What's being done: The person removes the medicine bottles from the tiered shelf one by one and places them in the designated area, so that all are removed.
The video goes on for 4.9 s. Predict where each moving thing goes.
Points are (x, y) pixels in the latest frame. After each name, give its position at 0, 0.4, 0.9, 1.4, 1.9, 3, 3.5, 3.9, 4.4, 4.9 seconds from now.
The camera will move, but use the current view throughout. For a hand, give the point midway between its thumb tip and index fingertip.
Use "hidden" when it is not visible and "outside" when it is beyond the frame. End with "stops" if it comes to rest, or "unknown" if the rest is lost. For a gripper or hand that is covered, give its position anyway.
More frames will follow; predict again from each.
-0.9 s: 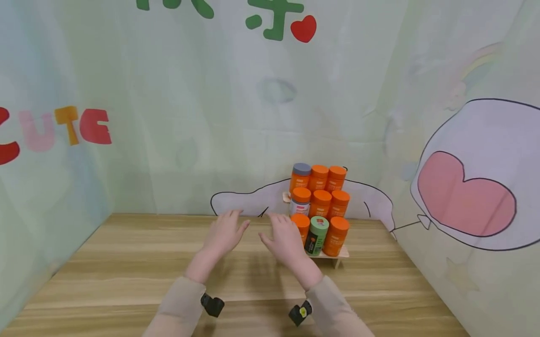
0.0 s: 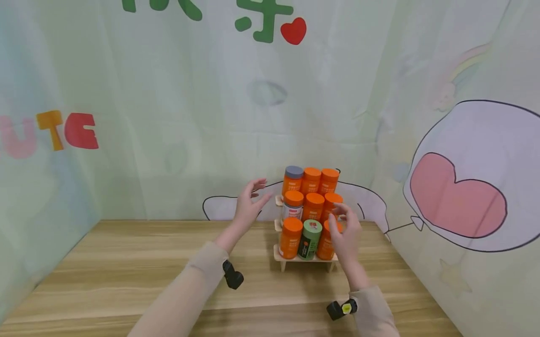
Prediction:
orange bottle with blue-gray cap: (293, 180) (293, 180) (293, 180) (293, 180) (292, 180) (289, 179) (272, 180) (254, 192) (258, 211) (263, 223)
left hand: (260, 186) (266, 178) (274, 176) (276, 176) (281, 175) (279, 175) (263, 173) (246, 185) (250, 204) (255, 216)
right hand: (322, 208) (341, 225) (332, 241) (330, 244) (330, 246) (327, 250) stops

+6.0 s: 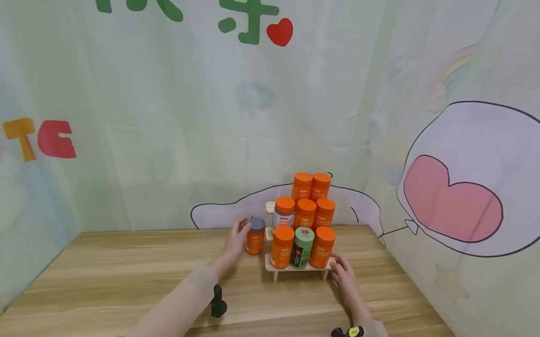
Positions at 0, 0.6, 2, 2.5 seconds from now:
left hand: (240, 220) (240, 202) (292, 179) (288, 179)

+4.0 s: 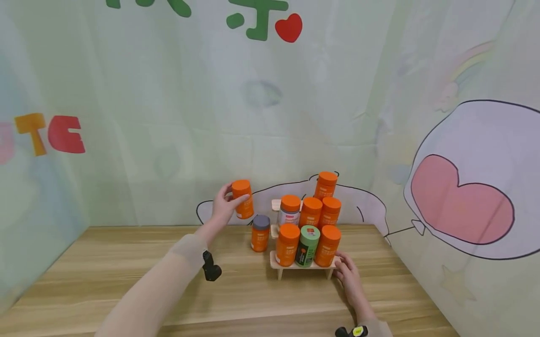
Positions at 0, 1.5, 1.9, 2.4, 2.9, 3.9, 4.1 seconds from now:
orange bottle with orange cap: (243, 199) (243, 233) stops
left hand: (233, 188) (234, 223) (234, 220) (232, 207) (250, 192) (311, 173) (315, 178)

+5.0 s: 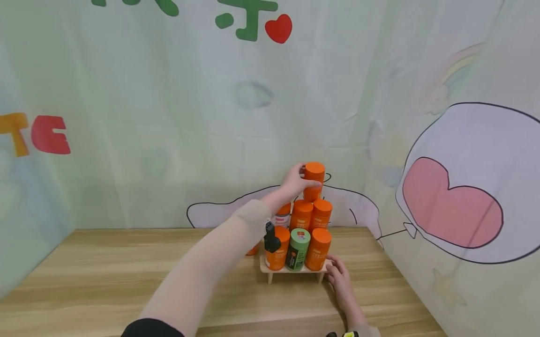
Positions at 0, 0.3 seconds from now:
orange bottle with orange cap: (313, 182) (304, 176)
left hand: (303, 173) (293, 166)

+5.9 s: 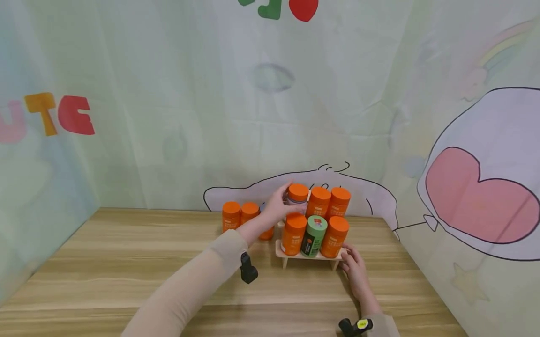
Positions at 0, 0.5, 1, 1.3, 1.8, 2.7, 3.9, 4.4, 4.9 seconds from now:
white-labeled clear bottle with orange cap: (297, 200) (296, 201) (290, 202) (283, 198) (258, 195) (218, 207) (211, 220) stops
left hand: (289, 193) (290, 195) (283, 194) (276, 189) (252, 185) (212, 195) (203, 210) stops

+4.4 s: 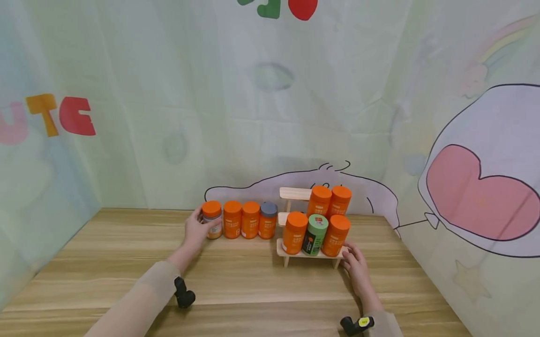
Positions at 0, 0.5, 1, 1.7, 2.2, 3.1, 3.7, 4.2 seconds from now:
left hand: (204, 210) (203, 210) (210, 194) (279, 190) (306, 186) (312, 196) (311, 196) (303, 190)

